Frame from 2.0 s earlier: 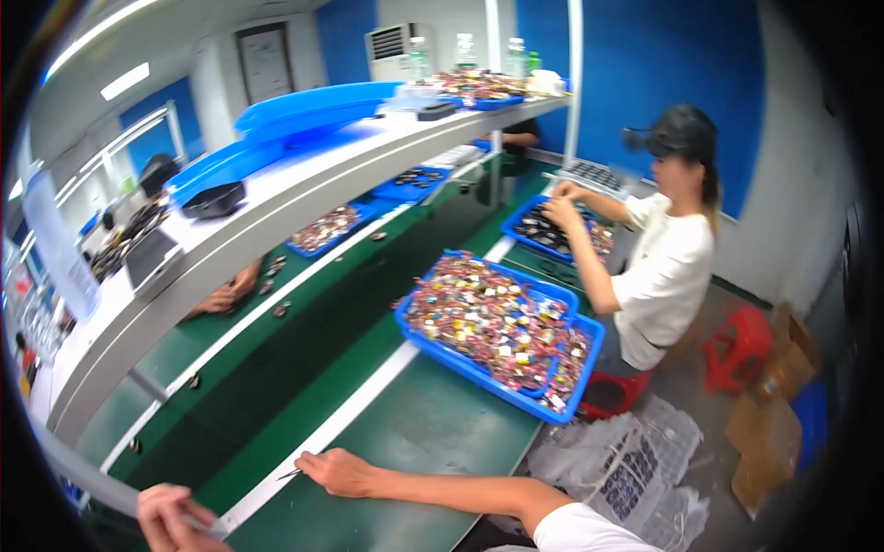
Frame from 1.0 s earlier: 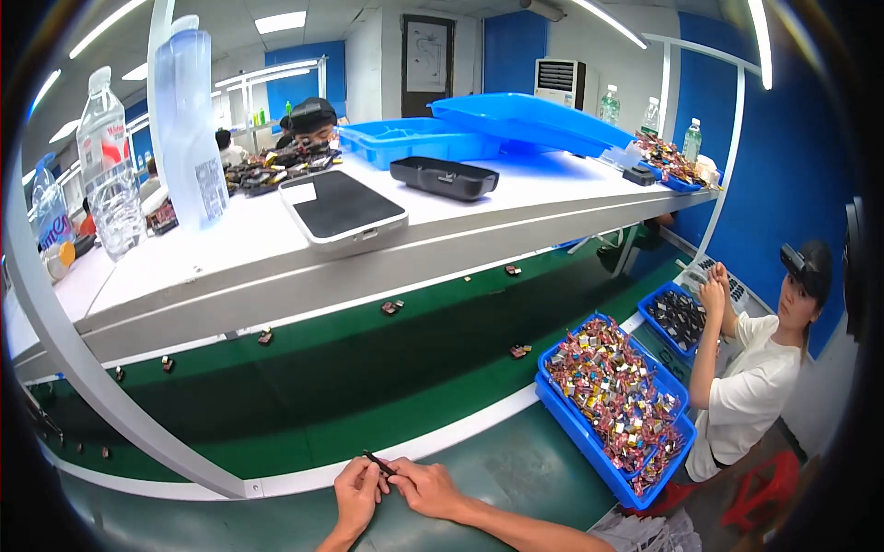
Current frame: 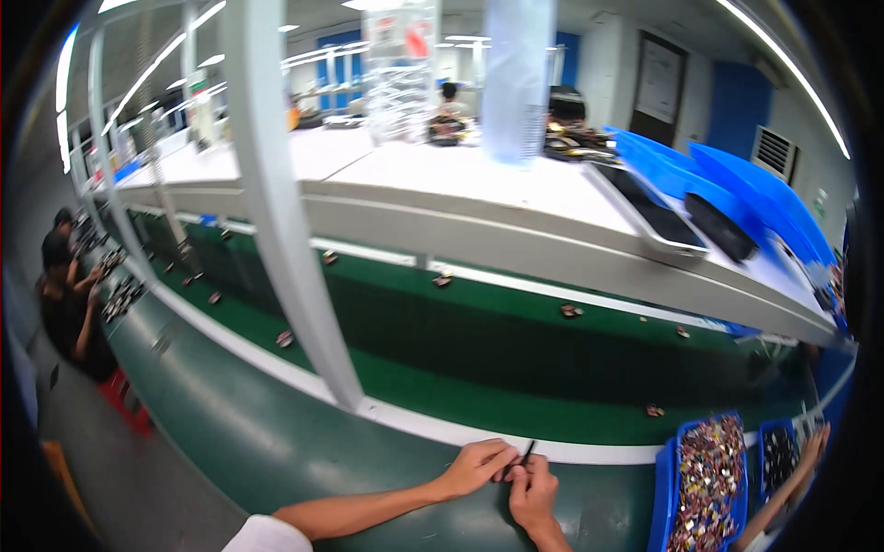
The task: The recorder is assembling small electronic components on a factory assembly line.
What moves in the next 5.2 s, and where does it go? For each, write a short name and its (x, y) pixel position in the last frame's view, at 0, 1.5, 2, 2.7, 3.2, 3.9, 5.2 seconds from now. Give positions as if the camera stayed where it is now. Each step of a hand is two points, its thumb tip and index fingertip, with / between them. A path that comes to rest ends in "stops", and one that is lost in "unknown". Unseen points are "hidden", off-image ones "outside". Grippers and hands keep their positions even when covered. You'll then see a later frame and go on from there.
left hand: (511, 451)/(513, 461) (480, 461)/(485, 460) (480, 462)/(485, 461) (490, 461)/(492, 462) (484, 461)/(487, 461) (489, 460)/(495, 458) (496, 447)/(495, 451)

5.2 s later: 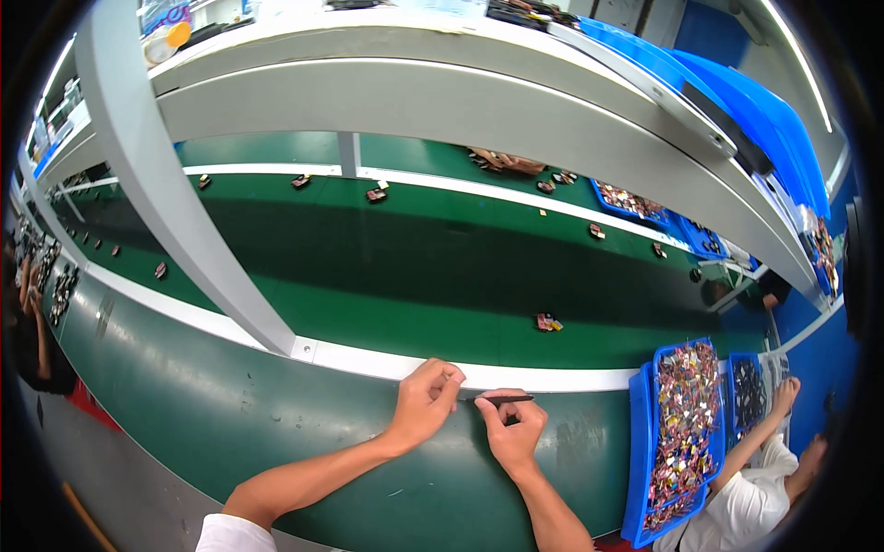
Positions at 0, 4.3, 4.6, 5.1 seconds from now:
black tweezers: (503, 399) (478, 387) (489, 388) (494, 390)

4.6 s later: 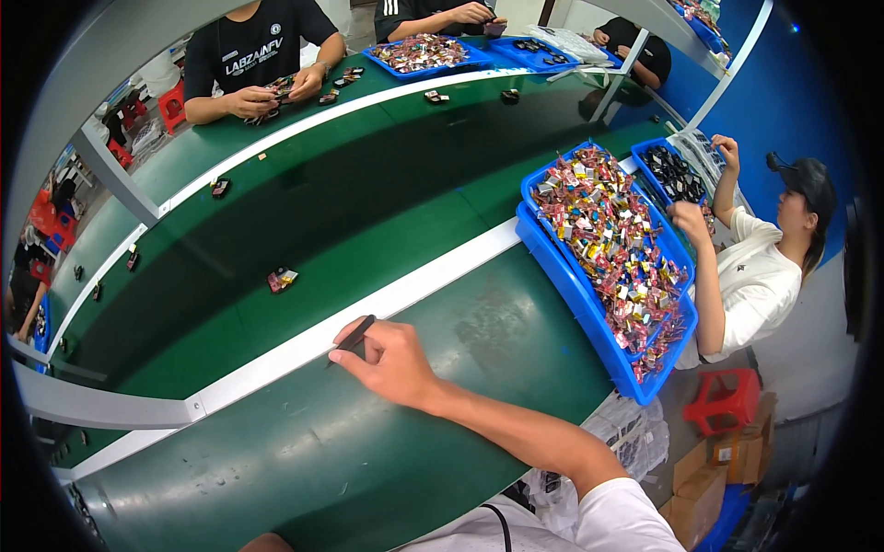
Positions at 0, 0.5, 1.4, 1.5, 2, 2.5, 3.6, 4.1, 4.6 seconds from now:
black tweezers: (352, 337) (359, 336) (361, 323) (362, 319) (377, 312) (400, 353) (393, 347) (398, 348) (401, 361)
small black electronic module with wires: (282, 280) (282, 280) (264, 291) (260, 294) (353, 363) (354, 369) (355, 367) (362, 372) (361, 374)
right hand: (337, 352)/(343, 343) (341, 350)/(347, 337) (344, 339)/(350, 329) (346, 337)/(351, 327) (360, 328)/(365, 315) (380, 369)/(386, 356) (377, 361)/(380, 351) (378, 366)/(382, 352) (375, 377)/(381, 368)

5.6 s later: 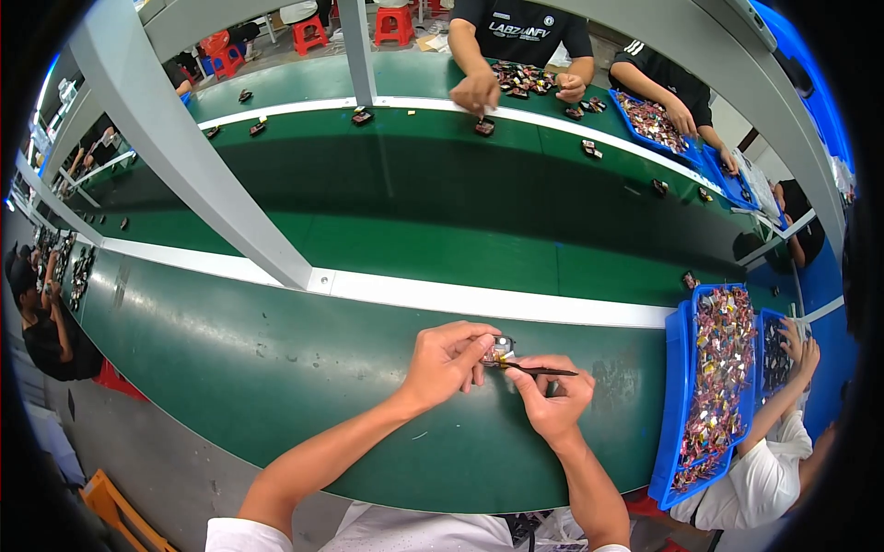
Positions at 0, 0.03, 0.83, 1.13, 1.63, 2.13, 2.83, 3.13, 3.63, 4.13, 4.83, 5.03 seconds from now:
black tweezers: (540, 370) (540, 370) (509, 389) (531, 361) (530, 344) (533, 352) (531, 353) (527, 352) (514, 347) stops
small black electronic module with wires: (500, 351) (500, 350) (541, 377) (566, 349) (430, 258) stops
left hand: (488, 338)/(498, 337) (488, 338)/(498, 337) (490, 347)/(492, 336) (464, 302)/(466, 295) (444, 296)/(441, 277) (498, 352)/(499, 346) (502, 356)/(498, 349) (491, 352)/(492, 343) (482, 346)/(490, 340) (484, 355)/(492, 344) stops
right hand: (513, 367)/(523, 362) (513, 367)/(523, 362) (501, 377)/(497, 380) (516, 354)/(523, 357) (512, 341)/(523, 355) (514, 351)/(524, 354) (514, 352)/(525, 350) (513, 349)/(518, 348) (508, 350)/(514, 345) (504, 353)/(513, 352) stops

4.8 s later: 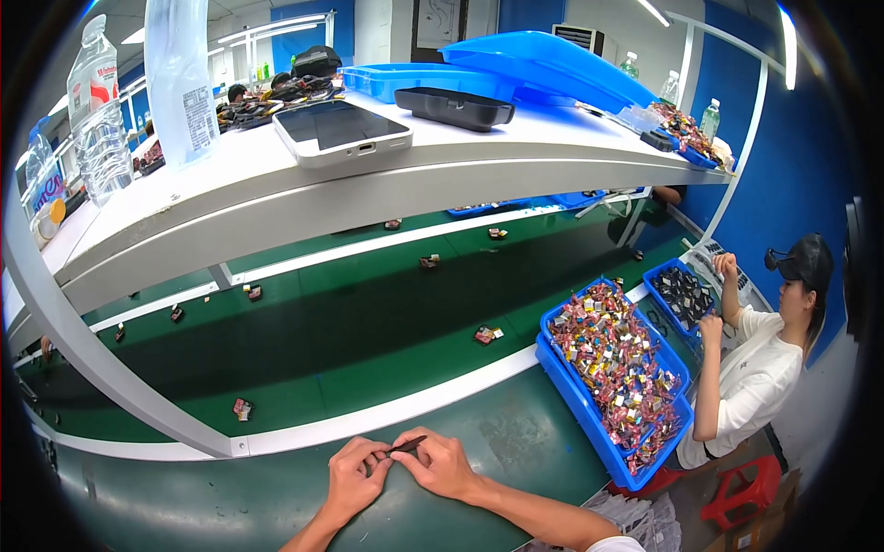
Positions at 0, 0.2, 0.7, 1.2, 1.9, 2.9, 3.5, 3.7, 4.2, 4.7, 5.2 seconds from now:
black tweezers: (406, 446) (406, 446) (410, 444) (414, 426) (412, 428) (426, 441) (424, 436) (426, 434) (425, 437) (426, 435) (424, 444)
small black electronic module with wires: (488, 334) (488, 334) (488, 334) (488, 334) (460, 347) (362, 459) (362, 459) (365, 459) (365, 458) (366, 459) (368, 467)
left hand: (389, 460)/(388, 449) (389, 460)/(388, 449) (389, 461)/(388, 447) (387, 372)/(390, 374) (448, 345)/(435, 358) (379, 444)/(377, 440) (381, 445)/(379, 440) (382, 446)/(381, 440) (383, 445)/(381, 442) (384, 448)/(383, 442) (379, 457)/(388, 448)
right hand: (396, 454)/(402, 446) (396, 454)/(403, 447) (399, 448)/(405, 439) (400, 435)/(408, 427) (394, 439)/(402, 429) (406, 452)/(411, 445) (407, 449)/(412, 440) (407, 444)/(412, 435) (408, 449)/(413, 439) (410, 448)/(413, 440) (405, 458)/(409, 451)

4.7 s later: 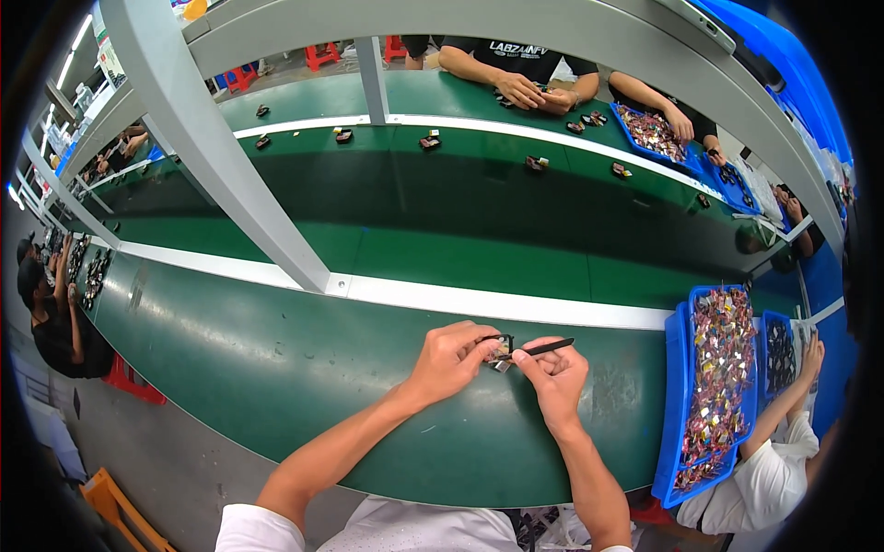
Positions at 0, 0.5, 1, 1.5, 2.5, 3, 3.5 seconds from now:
black tweezers: (541, 348) (538, 357) (539, 367) (536, 370) (531, 379) (537, 373) (528, 375)
left hand: (495, 343)/(496, 336) (485, 351)/(495, 345) stops
right hand: (519, 354)/(527, 347) (511, 363)/(519, 358) (510, 366)/(520, 362) (508, 368)/(517, 364) (504, 371)/(513, 370) (509, 372)/(520, 366) (504, 373)/(512, 369)

